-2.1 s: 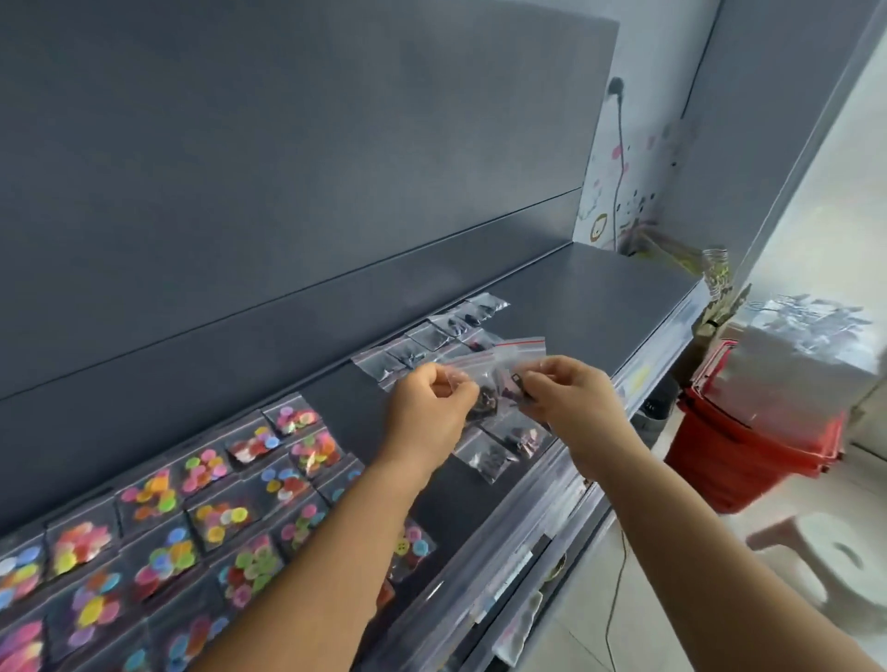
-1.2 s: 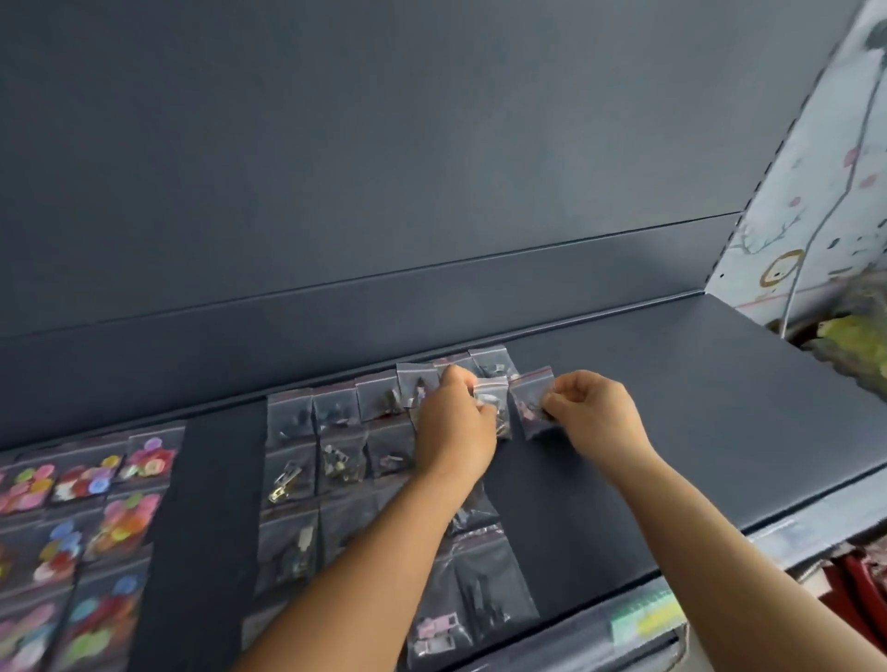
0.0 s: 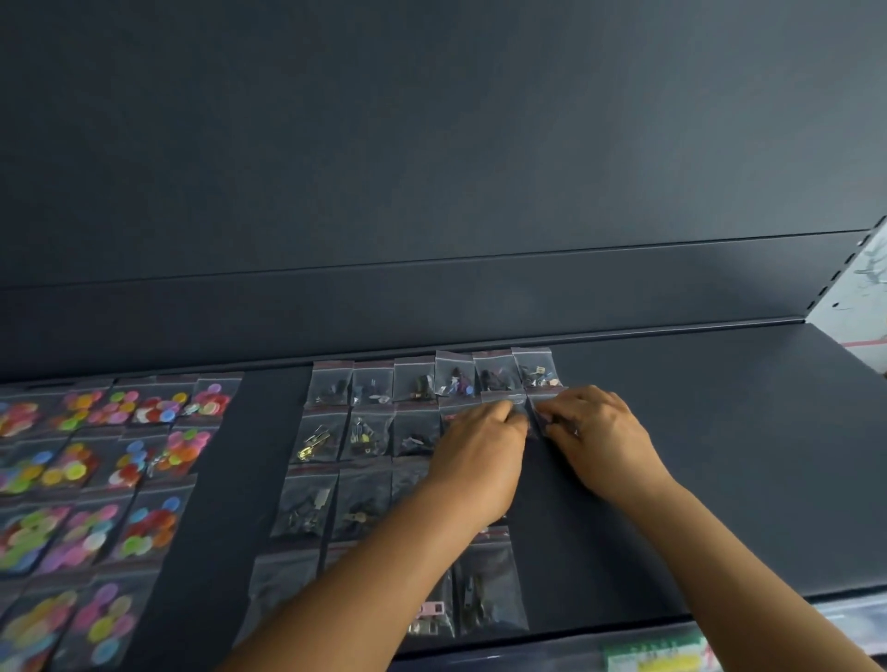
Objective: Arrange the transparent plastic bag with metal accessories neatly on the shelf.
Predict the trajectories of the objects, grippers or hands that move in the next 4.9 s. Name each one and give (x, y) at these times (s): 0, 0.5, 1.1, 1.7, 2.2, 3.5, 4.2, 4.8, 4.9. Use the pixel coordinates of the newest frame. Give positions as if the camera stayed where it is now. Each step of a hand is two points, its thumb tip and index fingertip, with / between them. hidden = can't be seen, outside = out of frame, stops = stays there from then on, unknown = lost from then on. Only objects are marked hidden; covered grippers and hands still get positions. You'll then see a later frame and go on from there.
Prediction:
left hand: (503, 446)/(519, 413) (391, 445)/(380, 374) outside outside outside outside outside outside outside
right hand: (554, 425)/(536, 413) (406, 453)/(409, 371) outside outside outside outside outside outside outside

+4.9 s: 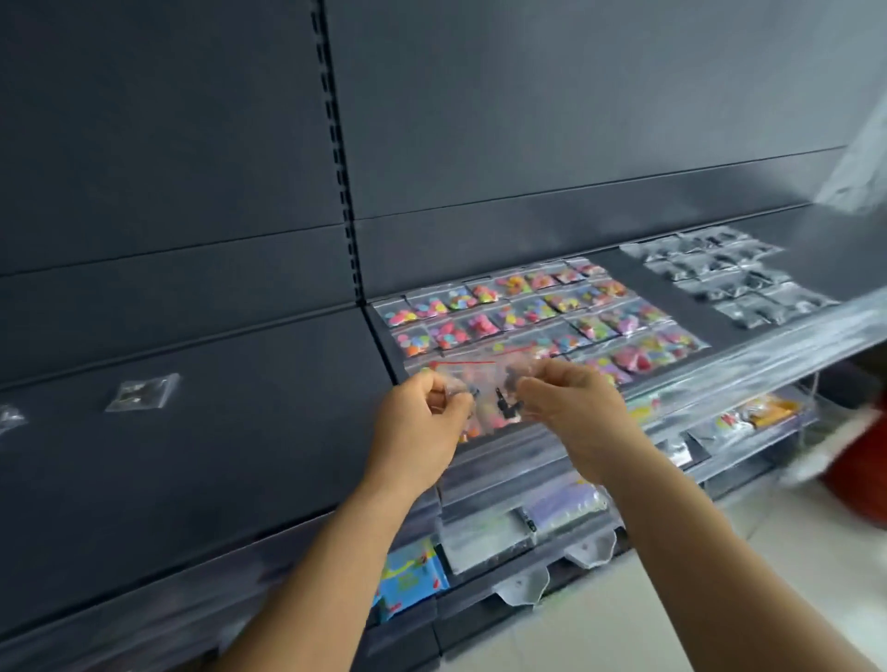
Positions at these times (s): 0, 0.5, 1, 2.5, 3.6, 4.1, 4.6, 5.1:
clear zip bag of metal accessories: (464, 394) (743, 378) (805, 296) (800, 249) (832, 246) hidden hidden hidden
clear zip bag of metal accessories: (509, 389) (766, 382) (825, 313) (792, 265) stops
left hand: (464, 393)/(468, 397) (736, 383)/(741, 383) (801, 295)/(798, 301) (800, 272)/(801, 265) (745, 280)/(723, 251) (636, 385)/(597, 347) (418, 492)/(364, 449) (133, 467)/(78, 425)
right hand: (512, 381)/(506, 388) (782, 375)/(788, 368) (841, 300)/(838, 296) (815, 266)/(803, 264) (751, 278)/(727, 251) (648, 374)/(607, 333) (445, 463)/(394, 415) (184, 413)/(161, 377)

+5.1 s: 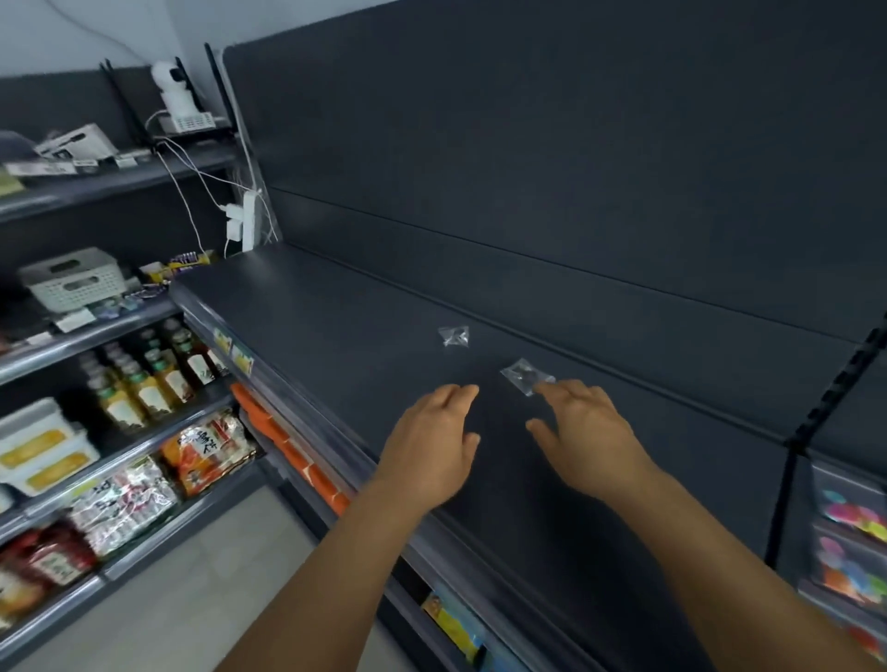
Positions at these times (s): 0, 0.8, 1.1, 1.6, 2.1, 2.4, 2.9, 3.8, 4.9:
clear zip bag of metal accessories: (455, 335) (462, 347) (471, 366) (489, 365) (633, 435) outside hidden hidden hidden
clear zip bag of metal accessories: (525, 376) (499, 357) (513, 378) (519, 370) (683, 457) outside hidden hidden hidden
left hand: (476, 426)/(473, 374) (458, 365)/(473, 344) (457, 354)/(450, 347) (475, 361)/(475, 356) (612, 438)/(633, 441) outside unknown
right hand: (527, 417)/(535, 377) (486, 374)/(483, 380) (509, 371)/(539, 370) (510, 368)/(516, 360) (680, 451)/(660, 433) outside unknown

